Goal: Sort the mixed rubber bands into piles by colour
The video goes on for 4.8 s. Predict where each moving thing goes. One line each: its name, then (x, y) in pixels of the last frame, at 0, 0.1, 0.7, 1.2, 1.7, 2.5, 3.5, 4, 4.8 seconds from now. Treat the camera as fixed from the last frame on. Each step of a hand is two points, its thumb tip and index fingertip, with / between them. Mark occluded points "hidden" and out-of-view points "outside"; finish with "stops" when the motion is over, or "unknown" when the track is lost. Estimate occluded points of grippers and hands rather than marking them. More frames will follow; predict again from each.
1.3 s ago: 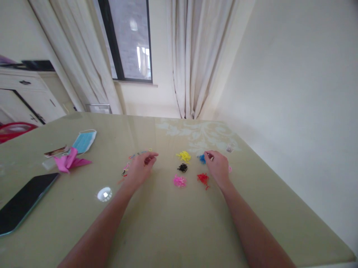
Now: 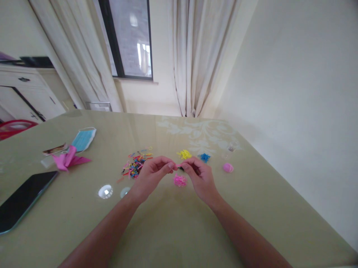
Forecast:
pink rubber band: (176, 167) (179, 166) (179, 182) hidden hidden hidden hidden hidden hidden
black rubber band: hidden hidden hidden (157, 151) (172, 167) (181, 164) (183, 166) hidden hidden
left hand: (176, 163)/(175, 167) (171, 160)/(171, 164) (149, 163)/(152, 164) (157, 154)/(159, 152) (170, 162)/(169, 164) (160, 166)/(160, 167) (149, 164)/(151, 166) (149, 159)/(153, 159) (148, 159)/(153, 159)
right hand: (182, 162)/(180, 167) (182, 162)/(180, 167) (180, 188)/(179, 190) (181, 183)/(182, 185) (177, 175)/(178, 170) (186, 166)/(183, 172) (186, 166)/(184, 167) (188, 160)/(186, 165) (186, 161)/(184, 166)

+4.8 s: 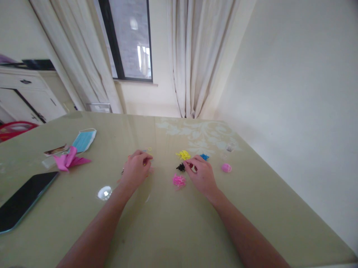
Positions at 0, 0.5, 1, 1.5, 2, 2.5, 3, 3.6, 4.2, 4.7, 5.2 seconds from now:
blue rubber band: hidden (152, 158) (170, 163) (182, 165) (183, 167) (199, 150) (204, 156) hidden hidden hidden hidden
yellow rubber band: hidden hidden hidden hidden hidden hidden (161, 157) (174, 162) (178, 167) (178, 168) (191, 156)
left hand: (148, 160)/(152, 159) (149, 160)/(152, 158) (168, 166)/(169, 161) (162, 165)/(163, 162) (150, 163)/(152, 162) (153, 160)/(154, 162) (158, 158)/(161, 159) (172, 164)/(174, 162) (176, 168)/(176, 166) (176, 168)/(175, 168) (153, 162)/(155, 159)
right hand: (185, 161)/(183, 166) (185, 162)/(182, 166) (179, 166)/(178, 164) (183, 165)/(181, 168) (186, 164)/(183, 172) (201, 151)/(198, 151) (207, 154)/(203, 156) (180, 167)/(179, 160) (181, 165)/(181, 169) (183, 166)/(182, 173) (193, 156)/(192, 159)

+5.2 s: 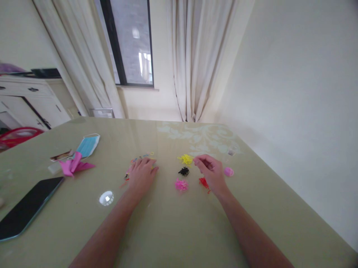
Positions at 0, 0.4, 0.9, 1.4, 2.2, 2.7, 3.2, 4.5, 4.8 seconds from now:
yellow rubber band: (193, 161) (185, 157) hidden hidden hidden hidden hidden hidden hidden
pink rubber band: hidden hidden (156, 164) (170, 166) (179, 174) (179, 179) (182, 178) hidden hidden
blue rubber band: hidden hidden hidden hidden hidden hidden hidden (180, 174) (188, 177)
left hand: (155, 167)/(157, 164) (154, 166)/(155, 168) (155, 165)/(156, 167) (168, 168)/(170, 168) (179, 174)/(177, 176) (177, 177)/(175, 181) (165, 167)/(165, 169) (177, 173)/(178, 170) (159, 167)/(162, 166)
right hand: (194, 160)/(193, 164) (188, 157)/(186, 159) (191, 164)/(187, 166) (181, 171)/(179, 168) (182, 171)/(180, 177) (184, 177)/(182, 184) (183, 175)/(181, 177) (182, 173)/(180, 176) (190, 173)/(188, 181)

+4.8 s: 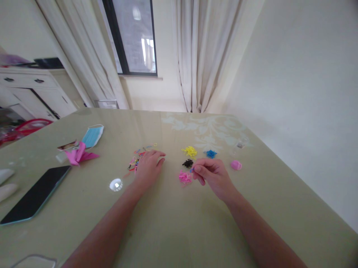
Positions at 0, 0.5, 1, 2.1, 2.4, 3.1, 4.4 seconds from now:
blue rubber band: (192, 170) (205, 146) (210, 152) hidden hidden hidden hidden
red rubber band: hidden hidden (166, 154) (163, 159) (177, 163) (208, 173) hidden
left hand: (163, 159)/(166, 157) (159, 158)/(160, 159) (166, 151)/(166, 152) (163, 155)/(164, 158) (175, 161)/(176, 163) (156, 157)/(158, 153) (160, 152)/(159, 151)
right hand: (194, 165)/(192, 173) (207, 148)/(205, 152) (213, 151)/(210, 152) (202, 153)/(198, 154) (189, 167)/(188, 158) (205, 164)/(203, 169) (208, 162)/(204, 164)

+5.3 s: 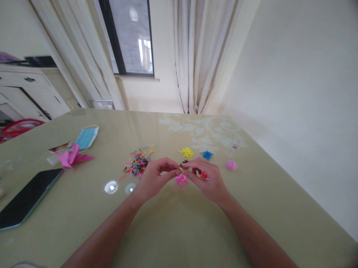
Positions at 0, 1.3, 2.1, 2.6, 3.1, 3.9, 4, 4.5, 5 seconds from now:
yellow rubber band: (181, 168) (182, 168) (186, 168) (192, 151) hidden hidden hidden hidden hidden
yellow rubber band: hidden hidden hidden hidden (158, 153) (178, 167) (178, 168) (190, 163) (191, 154)
left hand: (182, 171)/(180, 171) (183, 170)/(182, 171) (171, 160)/(172, 161) (155, 159)/(156, 158) (155, 154)/(159, 155) (175, 166)/(178, 167) (176, 166)/(178, 167) (158, 158)/(161, 156) (152, 159)/(154, 161)
right hand: (184, 172)/(181, 168) (181, 173)/(183, 173) (189, 168)/(187, 170) (195, 150)/(192, 151) (196, 150)/(192, 152) (180, 169)/(176, 168) (179, 169)/(176, 168) (193, 160)/(191, 164) (194, 154)/(192, 156)

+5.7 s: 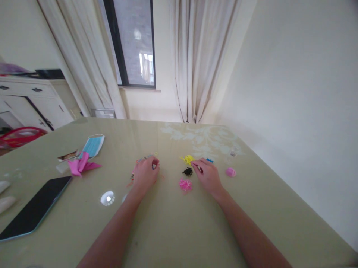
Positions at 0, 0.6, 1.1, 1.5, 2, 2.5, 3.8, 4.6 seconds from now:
red rubber band: (158, 165) (171, 167) (180, 177) (204, 180) hidden hidden hidden hidden
red rubber band: hidden hidden hidden (162, 178) (163, 178) (178, 173) (201, 179) hidden
left hand: (156, 164)/(158, 163) (169, 164)/(170, 162) (183, 173)/(182, 171) (202, 178)/(205, 178) (160, 176)/(162, 175) (175, 174)/(177, 176) (154, 175)/(155, 181) (175, 171)/(174, 171)
right hand: (193, 163)/(189, 164) (190, 166)/(187, 167) (201, 158)/(197, 158) (205, 156)/(201, 156) (198, 160)/(195, 161) (180, 178)/(178, 174) (199, 166)/(198, 172) (197, 167)/(194, 168)

